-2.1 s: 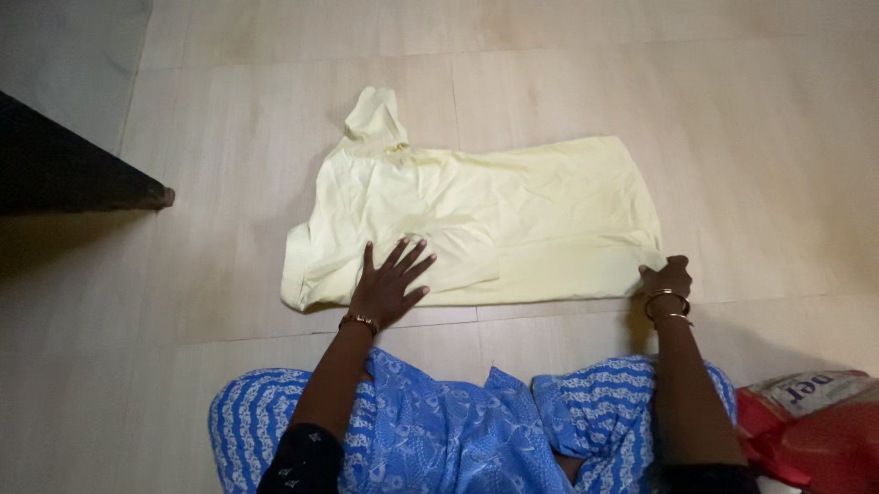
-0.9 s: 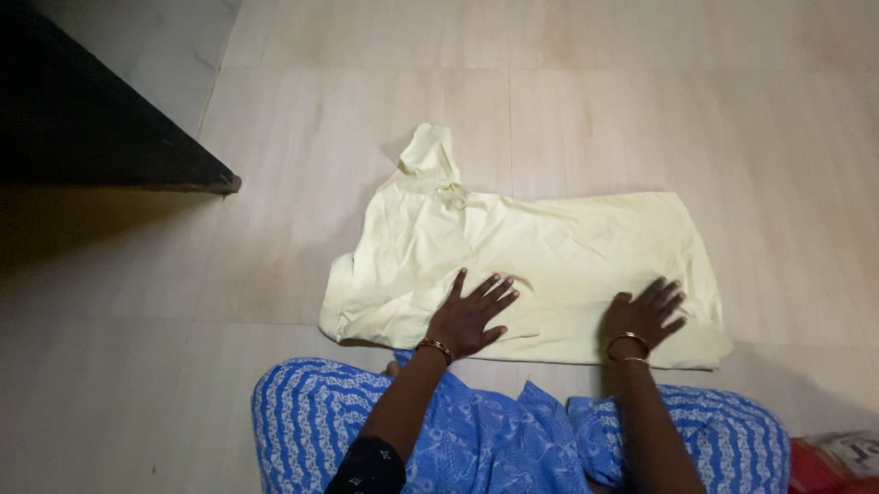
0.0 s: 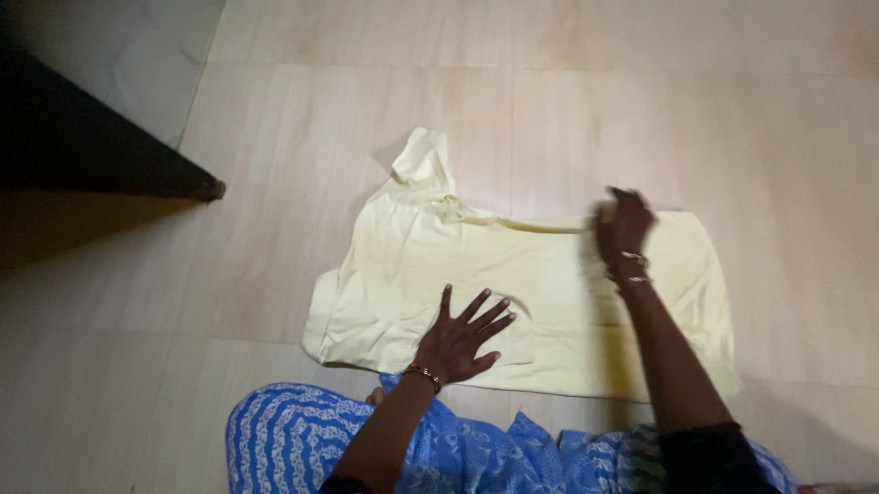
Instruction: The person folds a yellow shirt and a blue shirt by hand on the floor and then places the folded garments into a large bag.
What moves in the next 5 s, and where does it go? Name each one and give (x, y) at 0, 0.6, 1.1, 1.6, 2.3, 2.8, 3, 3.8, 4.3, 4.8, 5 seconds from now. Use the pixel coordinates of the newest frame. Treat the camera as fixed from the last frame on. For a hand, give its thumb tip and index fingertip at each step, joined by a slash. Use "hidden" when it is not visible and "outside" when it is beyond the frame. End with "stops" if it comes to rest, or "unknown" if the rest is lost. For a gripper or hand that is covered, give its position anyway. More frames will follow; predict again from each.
pale yellow shirt: (522, 295) (529, 307) (537, 305) (527, 297) (526, 334) (507, 337) (511, 341) (542, 346) (551, 351) (536, 345) (530, 341)
left hand: (497, 357)/(512, 316) (511, 361)/(525, 319) (509, 355)/(523, 314) (504, 352)/(517, 315) (399, 297)/(385, 281) (399, 365)/(420, 352) (397, 345)/(401, 318) (388, 287)/(367, 286) (377, 281)/(380, 279) (386, 290)/(382, 272) (371, 295)/(373, 286)
right hand: (601, 207)/(613, 189) (441, 186)/(440, 167) (643, 246)/(637, 222) (682, 213)/(677, 213) (691, 258)/(692, 251) (683, 302)/(676, 297) (704, 297)/(699, 287) (442, 388)/(427, 363) (492, 331)/(488, 320) (487, 329)/(498, 296) (486, 336)/(481, 312)

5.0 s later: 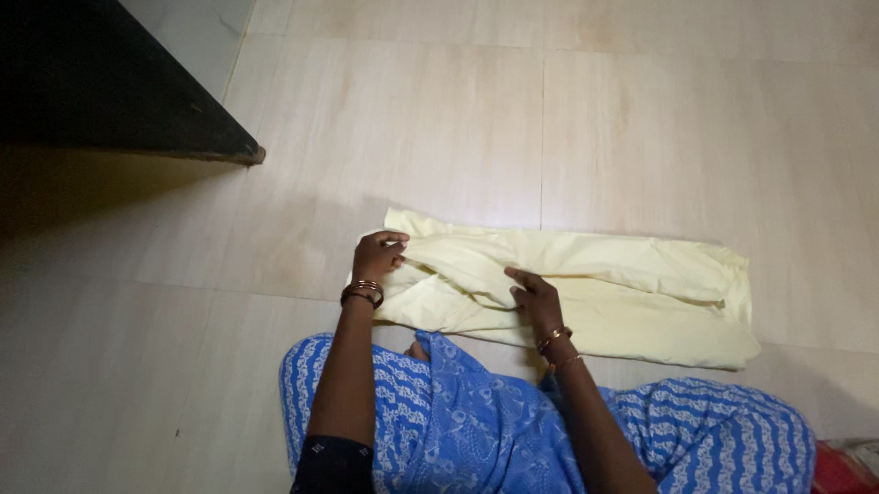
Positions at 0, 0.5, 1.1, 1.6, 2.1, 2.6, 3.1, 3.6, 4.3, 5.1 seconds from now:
pale yellow shirt: (555, 288) (550, 280) (550, 280) (550, 280) (550, 280) (550, 280) (550, 280) (539, 275) (488, 275) (478, 275)
left hand: (406, 244)/(408, 237) (470, 245)/(469, 218) (471, 265)/(472, 233) (467, 264)/(470, 233) (484, 260)/(484, 231) (514, 278)/(517, 247) (508, 272)/(510, 240) (511, 269)/(511, 238) (452, 256)/(496, 261) (501, 275)/(497, 260)
right hand: (510, 291)/(507, 269) (480, 258)/(483, 234) (540, 260)/(555, 232) (696, 276)/(726, 257) (680, 261)/(707, 244) (586, 273)/(602, 245) (709, 283)/(755, 308) (681, 278)/(702, 276) (532, 287)/(552, 251) (585, 307)/(602, 295)

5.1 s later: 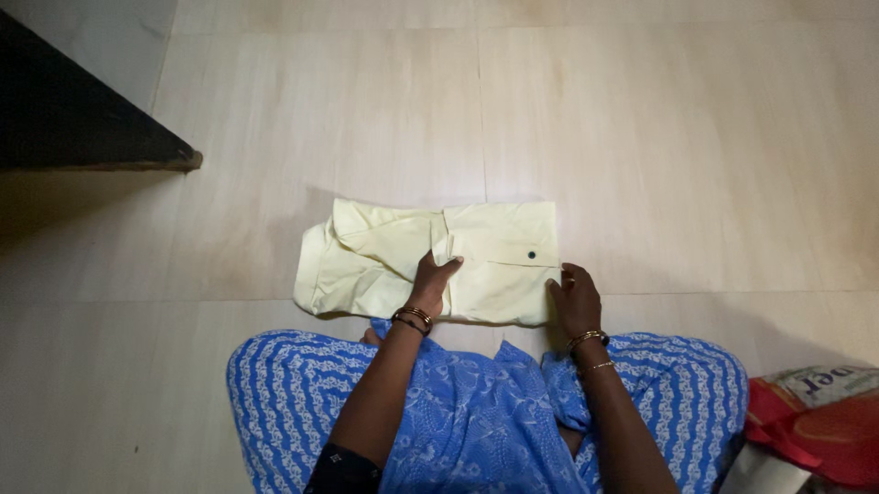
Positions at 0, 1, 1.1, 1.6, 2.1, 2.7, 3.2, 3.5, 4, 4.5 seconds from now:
pale yellow shirt: (437, 263) (440, 263) (440, 263) (466, 262) (493, 280) (521, 269) (500, 255) (484, 267) (492, 282) (477, 281)
left hand: (462, 260)/(457, 245) (477, 259)/(476, 224) (466, 266)/(457, 227) (353, 252)/(346, 264) (454, 228)/(441, 210) (483, 268)/(488, 240) (499, 287)/(486, 245) (464, 290)/(437, 259) (433, 239)/(423, 272) (428, 254)/(417, 272)
right hand: (548, 282)/(563, 268) (482, 256)/(492, 225) (484, 257)/(498, 225) (504, 265)/(515, 236) (495, 290)/(498, 261) (561, 269)/(571, 249) (555, 260)/(580, 245) (542, 275)/(543, 268) (543, 285)/(546, 281) (524, 275)/(522, 278)

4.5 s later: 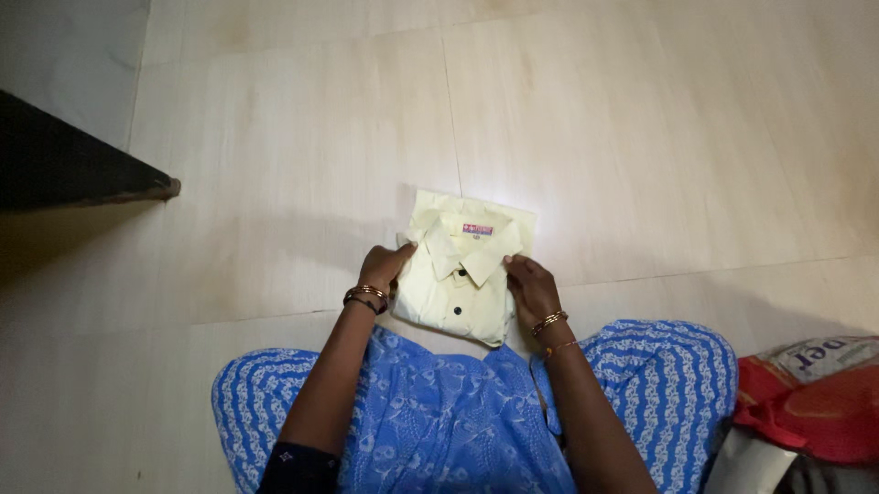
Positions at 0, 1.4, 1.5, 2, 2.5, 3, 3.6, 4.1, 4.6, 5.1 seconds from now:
pale yellow shirt: (461, 272) (488, 281) (484, 280) (480, 274) (484, 267) (484, 267) (484, 267) (484, 267) (484, 267) (493, 284)
left hand: (413, 250)/(404, 268) (436, 254)/(445, 245) (431, 251)/(444, 242) (425, 248)/(431, 232) (489, 265)/(488, 231) (491, 272)/(486, 241) (485, 270)/(484, 237) (486, 263)/(481, 230) (486, 272)/(477, 237) (470, 284)/(433, 264)
right hand: (507, 262)/(506, 265) (536, 261)/(533, 247) (546, 258)/(537, 244) (528, 257)/(532, 243) (494, 260)/(507, 226) (495, 255)/(512, 225) (493, 273)/(504, 244) (498, 232)/(506, 203) (506, 275)/(522, 244) (514, 298)/(555, 274)

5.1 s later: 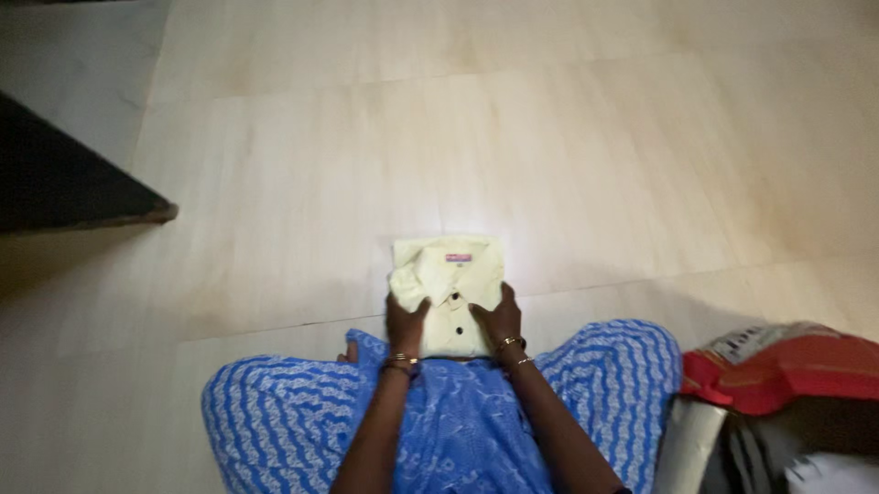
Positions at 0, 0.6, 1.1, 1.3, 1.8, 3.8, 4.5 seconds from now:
pale yellow shirt: (448, 295) (433, 386) outside outside outside hidden hidden
left hand: (428, 299)/(393, 285) (405, 352)/(403, 334) outside outside outside outside outside
right hand: (469, 308)/(503, 283) (467, 387)/(475, 347) outside outside outside unknown

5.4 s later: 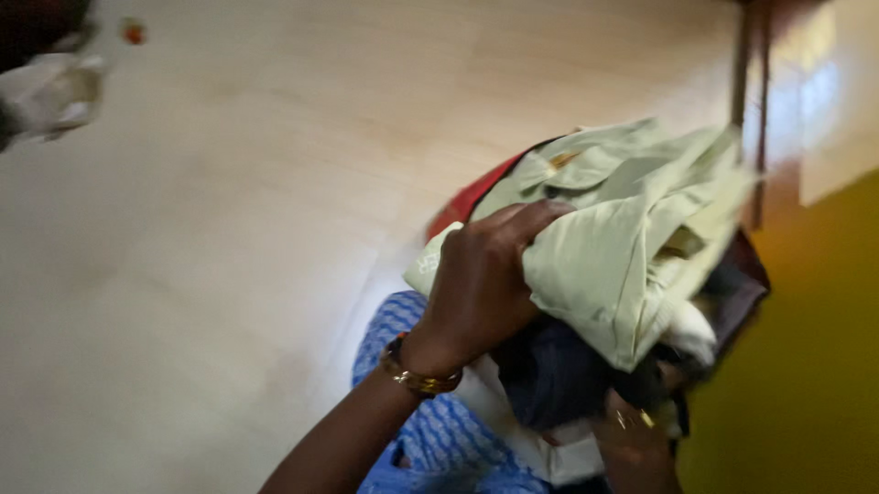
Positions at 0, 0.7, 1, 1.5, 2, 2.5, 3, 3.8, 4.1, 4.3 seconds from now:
stack of folded clothes (pale green, white, black): (604, 268) outside outside outside stops
folded blue shirt: hidden hidden hidden hidden (484, 284) (503, 297) (444, 280) outside outside outside
right hand: (558, 252)/(540, 250) outside outside (288, 350)/(282, 348) (614, 272)/(607, 268) (493, 303)/(501, 301) (286, 369)/(267, 324) outside outside outside

